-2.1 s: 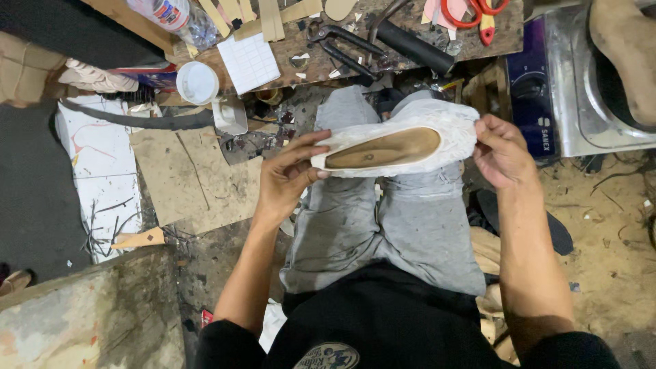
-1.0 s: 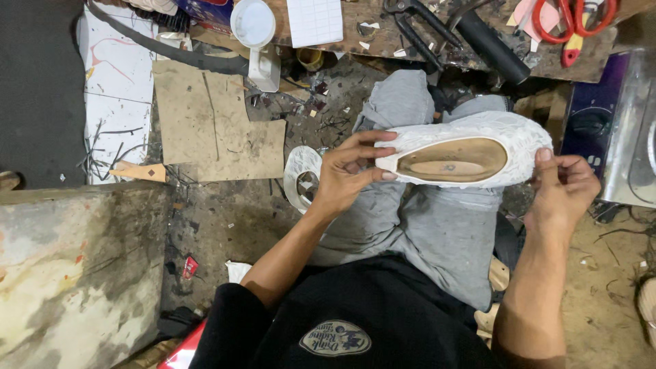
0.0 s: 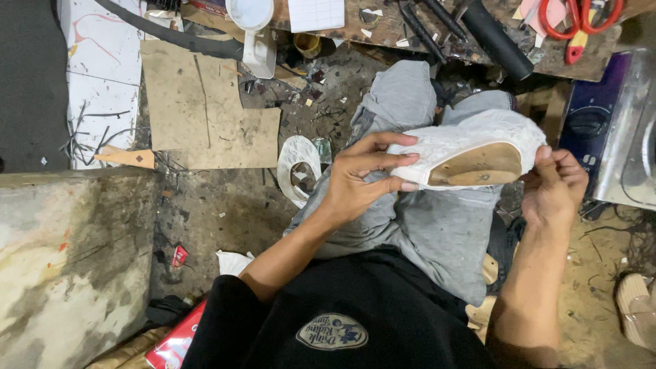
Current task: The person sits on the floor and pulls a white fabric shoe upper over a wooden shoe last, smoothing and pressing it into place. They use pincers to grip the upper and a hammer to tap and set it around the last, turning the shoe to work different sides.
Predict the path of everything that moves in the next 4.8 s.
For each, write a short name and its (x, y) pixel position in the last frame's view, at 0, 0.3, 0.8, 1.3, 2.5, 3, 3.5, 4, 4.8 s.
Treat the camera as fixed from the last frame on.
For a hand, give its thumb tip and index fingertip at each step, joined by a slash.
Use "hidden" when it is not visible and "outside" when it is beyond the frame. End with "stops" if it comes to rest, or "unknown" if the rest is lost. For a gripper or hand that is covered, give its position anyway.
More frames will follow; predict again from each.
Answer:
wooden shoe last with white fabric upper: (466, 153) (463, 151) (467, 150) (458, 146) (464, 150) (403, 50) (388, 58) (425, 97) (367, 24)
black metal pincers: (425, 25) (425, 25) (425, 25) (425, 25) (425, 25) (445, 6) outside (648, 152) (428, 173)
left hand: (407, 187)/(413, 159) (405, 179)/(410, 147) (382, 160)/(390, 136) (366, 151)/(372, 133) (510, 177)/(556, 141) (395, 1)/outside (383, 16)/outside (432, 77)/(438, 9) outside
right hand: (547, 150)/(542, 158) (543, 147)/(536, 152) (552, 155)/(549, 163) (540, 151)/(539, 159) (606, 185)/(575, 176) (424, 7)/outside outside (623, 143)/(633, 126) (421, 167)/(419, 176)

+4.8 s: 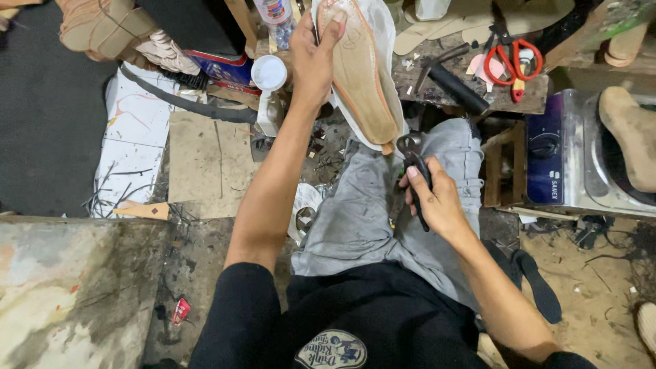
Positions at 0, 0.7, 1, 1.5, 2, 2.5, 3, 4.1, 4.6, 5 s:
wooden shoe last with white fabric upper: (359, 70) (378, 75) (390, 85) (415, 141) (419, 174) (419, 173) (417, 169) (407, 179) (407, 174) (408, 172)
black metal pincers: (417, 174) (417, 165) (394, 210) (386, 265) stops
left hand: (338, 22)/(338, 7) (368, 38)/(364, 9) (385, 64)/(379, 28) (409, 113)/(409, 86) (415, 161)/(414, 138) (416, 162)/(414, 139) (413, 158)/(412, 136) (406, 143)/(411, 136) stops
right hand: (410, 167)/(410, 179) (408, 169)/(409, 178) (389, 223)/(399, 218) (414, 234)/(414, 217) (394, 204)/(439, 158) (394, 200)/(440, 157) (393, 199)/(437, 153) (454, 100)/(458, 91) (424, 36)/(427, 32) (426, 61)/(429, 57)

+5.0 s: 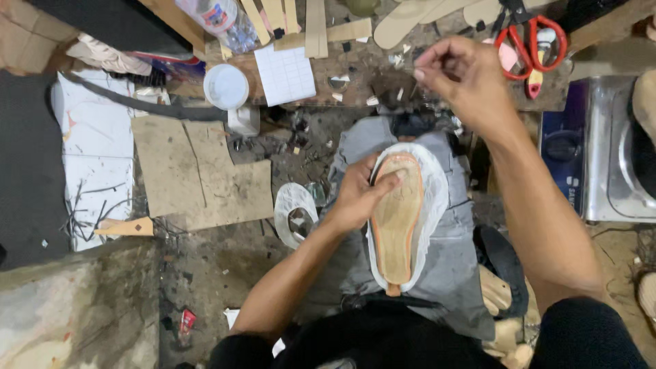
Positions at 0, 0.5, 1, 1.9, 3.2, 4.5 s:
hammer with black handle: (424, 70) (424, 70) (424, 70) (443, 74) (448, 305) (450, 88)
left hand: (398, 180)/(404, 168) (418, 177)/(422, 168) (417, 176)/(422, 162) (419, 181)/(424, 167) (425, 177)/(427, 164) (417, 185)/(420, 169)
right hand: (419, 81)/(422, 74) (420, 235)/(414, 221) (414, 226)/(417, 227) (450, 94)/(468, 77) (451, 290)/(466, 276) (464, 101)/(474, 85)

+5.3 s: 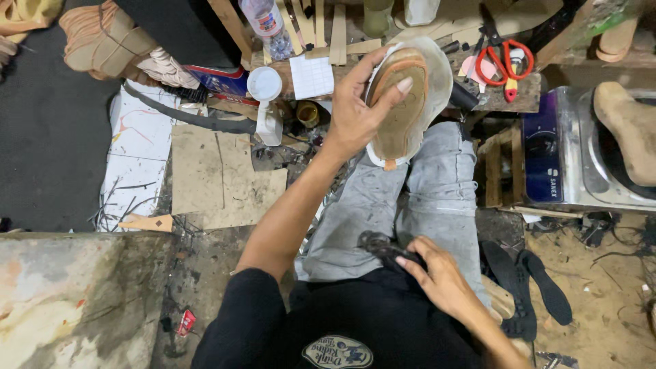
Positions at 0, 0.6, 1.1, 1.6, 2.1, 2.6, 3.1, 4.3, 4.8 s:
wooden shoe last with white fabric upper: (406, 100) (428, 132) (437, 153) (431, 133) (424, 110) (427, 126) (407, 130) (406, 195) (410, 198)
black metal pincers: (395, 253) (472, 192) (510, 197) (476, 163) (439, 146) (429, 158) (465, 195) (430, 148) (417, 231)
left hand: (406, 88)/(398, 49) (433, 140)/(436, 102) (460, 172)/(478, 143) (442, 148)/(457, 110) (410, 131)/(432, 88) (411, 144)/(436, 96) (400, 108)/(406, 55) (417, 163)/(423, 136) (415, 168)/(418, 147)
right hand: (403, 260)/(410, 254) (474, 215)/(464, 197) (497, 224)/(499, 212) (461, 184)/(480, 177) (426, 155)/(441, 147) (420, 180)/(436, 172) (455, 203)/(460, 198) (439, 155)/(449, 151) (428, 238)/(429, 240)

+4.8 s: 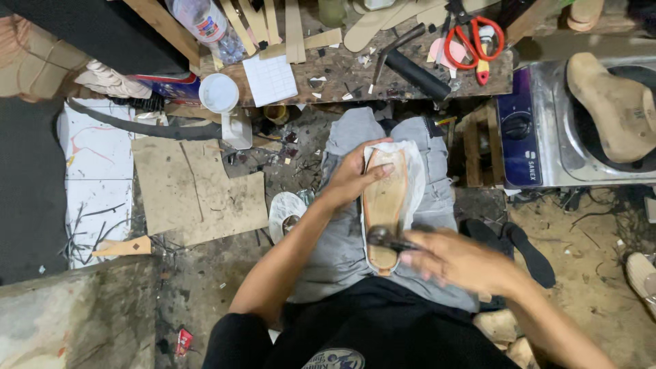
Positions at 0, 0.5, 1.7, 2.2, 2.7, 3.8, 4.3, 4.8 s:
wooden shoe last with white fabric upper: (390, 205) (395, 203) (362, 158) (384, 165) (398, 202) stops
black metal pincers: (400, 244) (396, 285) stops
left hand: (391, 173)/(392, 150) (378, 164)/(386, 145) (340, 140)/(362, 132) (340, 158)/(337, 127) (402, 174)/(403, 138) (399, 180)/(397, 141) stops
right hand: (412, 252)/(413, 252) (439, 220)/(421, 205) (424, 230)/(415, 214) (442, 217)/(411, 190) (426, 164)/(421, 143) (397, 158)/(402, 151) (410, 161)/(409, 149) (409, 151)/(411, 143)

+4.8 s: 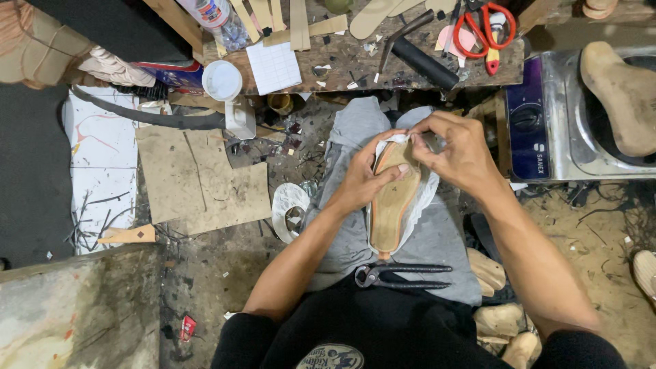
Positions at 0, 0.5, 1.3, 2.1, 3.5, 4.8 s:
wooden shoe last with white fabric upper: (400, 192) (403, 193) (412, 176) (410, 149) (418, 151) (408, 153)
left hand: (405, 171)/(405, 133) (407, 176)/(405, 138) (413, 180)/(411, 135) (441, 195)/(451, 163) (358, 187)/(354, 155) (340, 176)/(336, 149)
right hand: (415, 141)/(417, 133) (419, 131)/(421, 126) (484, 176)/(482, 165) (488, 153)/(492, 160) (494, 145)/(488, 144) (483, 146)/(479, 150)

